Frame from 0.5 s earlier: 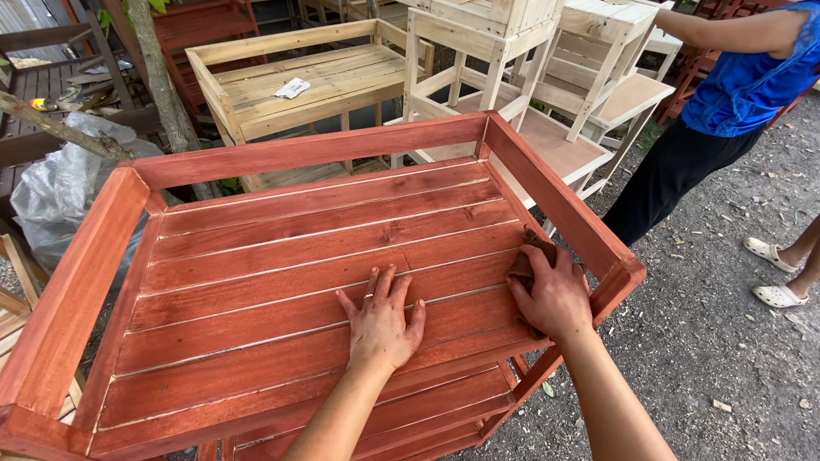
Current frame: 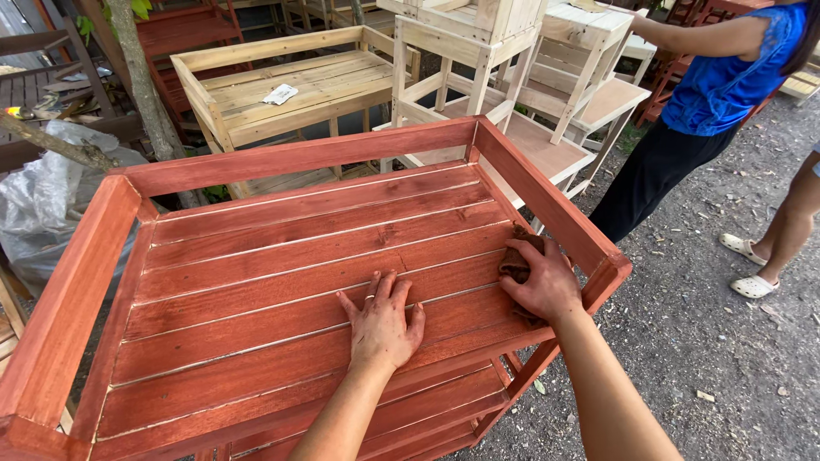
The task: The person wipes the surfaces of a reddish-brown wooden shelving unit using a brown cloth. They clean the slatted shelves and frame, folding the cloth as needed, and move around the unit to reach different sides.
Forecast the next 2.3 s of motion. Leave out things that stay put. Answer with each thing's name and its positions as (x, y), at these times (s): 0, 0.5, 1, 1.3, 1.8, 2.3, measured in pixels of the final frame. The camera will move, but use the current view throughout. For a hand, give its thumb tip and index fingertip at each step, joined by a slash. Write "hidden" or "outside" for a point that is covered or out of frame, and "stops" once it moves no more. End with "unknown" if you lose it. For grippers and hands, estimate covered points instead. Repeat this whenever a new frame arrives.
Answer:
brown wiping cloth: (525, 265) (497, 265) (280, 283) (201, 288) (442, 219) (504, 204)
left hand: (416, 309)/(403, 282) (390, 305)/(382, 277) (199, 316)/(186, 291) (173, 318)/(161, 292) (336, 272)/(328, 247) (343, 232)/(331, 211)
right hand: (506, 282)/(510, 240) (471, 286)/(477, 246) (250, 318)/(246, 281) (196, 325)/(182, 293) (429, 235)/(431, 206) (484, 211)/(494, 187)

